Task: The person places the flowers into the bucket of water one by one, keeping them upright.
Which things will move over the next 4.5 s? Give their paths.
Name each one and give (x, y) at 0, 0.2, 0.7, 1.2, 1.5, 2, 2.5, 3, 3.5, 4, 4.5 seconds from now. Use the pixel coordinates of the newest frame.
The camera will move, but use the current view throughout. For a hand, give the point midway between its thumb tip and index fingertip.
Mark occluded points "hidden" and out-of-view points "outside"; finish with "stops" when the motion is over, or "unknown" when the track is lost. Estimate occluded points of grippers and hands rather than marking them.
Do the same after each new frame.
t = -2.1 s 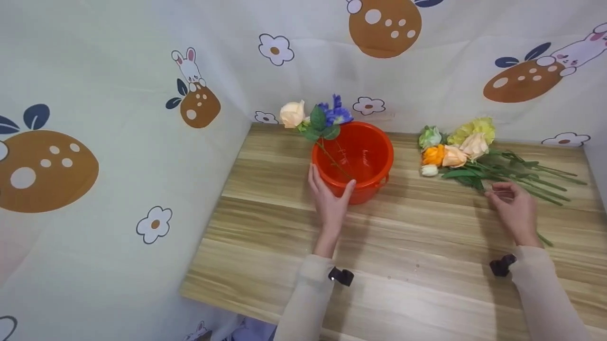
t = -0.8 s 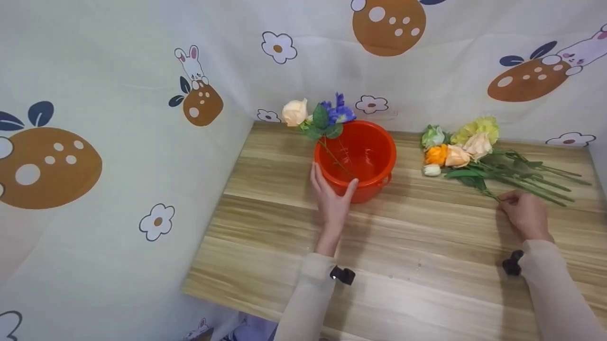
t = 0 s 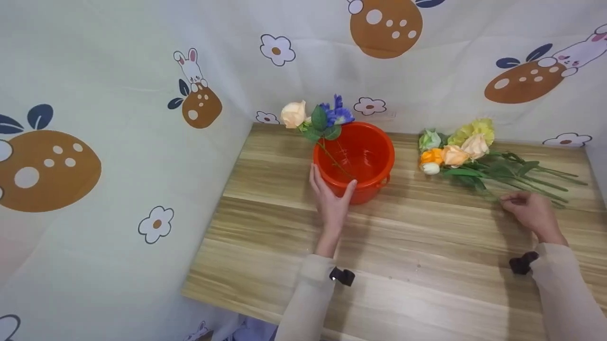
orange rose: (458, 170) (458, 171) (458, 170) (467, 154) (454, 161) (461, 148) (454, 136) (424, 123) (389, 106) (365, 82) (357, 72)
white tulip: (476, 181) (477, 180) (477, 179) (483, 168) (472, 171) (468, 179) stops
right hand: (497, 204) (497, 204) (495, 204) (489, 192) (487, 189) (485, 177) (474, 166) (447, 155) (407, 142) (379, 126) (362, 119)

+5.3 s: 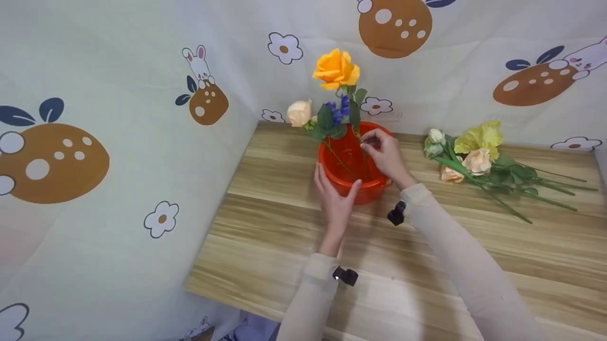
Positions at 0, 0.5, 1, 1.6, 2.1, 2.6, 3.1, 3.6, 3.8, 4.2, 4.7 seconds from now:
orange rose: (350, 107) (343, 118) stops
right hand: (358, 145) (355, 151) (355, 152) (357, 153) (358, 152) (359, 151) (356, 150) (356, 146) (356, 144) (365, 141) (409, 146)

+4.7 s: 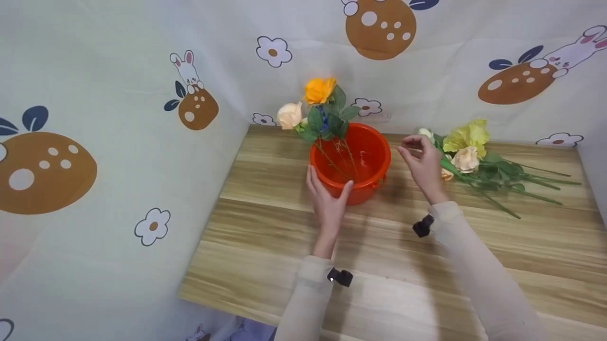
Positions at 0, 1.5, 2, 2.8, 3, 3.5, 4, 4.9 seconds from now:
white tulip: (463, 177) (458, 178) (458, 179) (451, 160) (450, 154) (444, 142) (433, 129) (388, 98)
right hand: (399, 146) (458, 186) (460, 185) (460, 173) (457, 168) (451, 157) (436, 144) (394, 121)

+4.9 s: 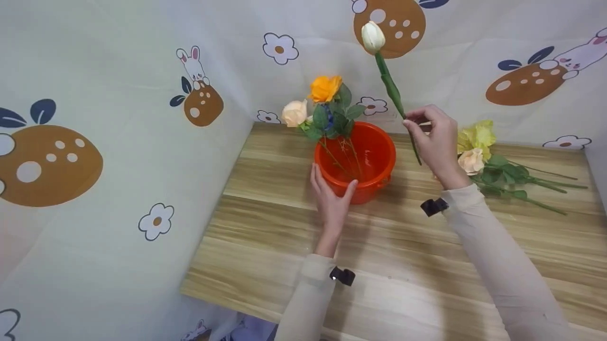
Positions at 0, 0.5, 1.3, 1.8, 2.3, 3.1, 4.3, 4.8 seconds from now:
white tulip: (396, 98) (374, 95) (361, 112) (358, 127) (360, 131) (354, 131) stops
right hand: (401, 120) (377, 118) (363, 131) (362, 146) (363, 150) (364, 147) (449, 146) (496, 157)

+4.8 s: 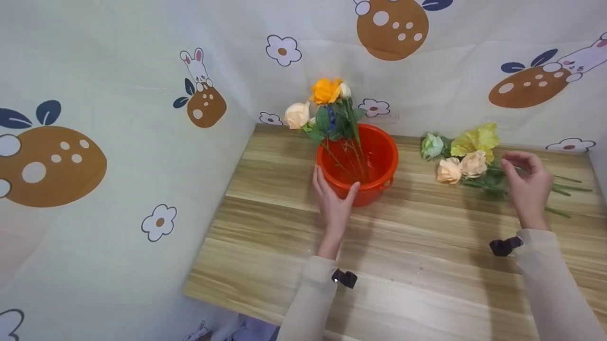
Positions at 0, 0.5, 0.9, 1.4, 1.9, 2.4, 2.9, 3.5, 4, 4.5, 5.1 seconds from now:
peach rose with leaves: (489, 189) (489, 189) (489, 189) (489, 189) (491, 189) (490, 187) (490, 187) (492, 178) (492, 171) (483, 161) (471, 153)
right hand: (499, 159) (529, 176) (536, 184) (530, 196) (522, 203) (520, 203) (523, 202) (523, 195) (517, 187) (505, 180) (490, 172)

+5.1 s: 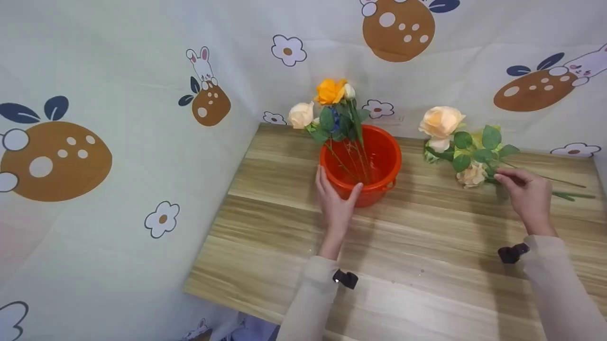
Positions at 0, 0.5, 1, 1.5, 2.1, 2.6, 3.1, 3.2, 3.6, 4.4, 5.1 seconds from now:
peach rose with leaves: (475, 155) (465, 147) (454, 136) (432, 124) (399, 111) (366, 107) (344, 118) (343, 122) (343, 131) (339, 140) (336, 145)
right hand: (494, 175) (482, 167) (469, 158) (447, 144) (416, 132) (386, 129) (362, 138) (360, 142) (354, 155) (353, 164) (352, 168)

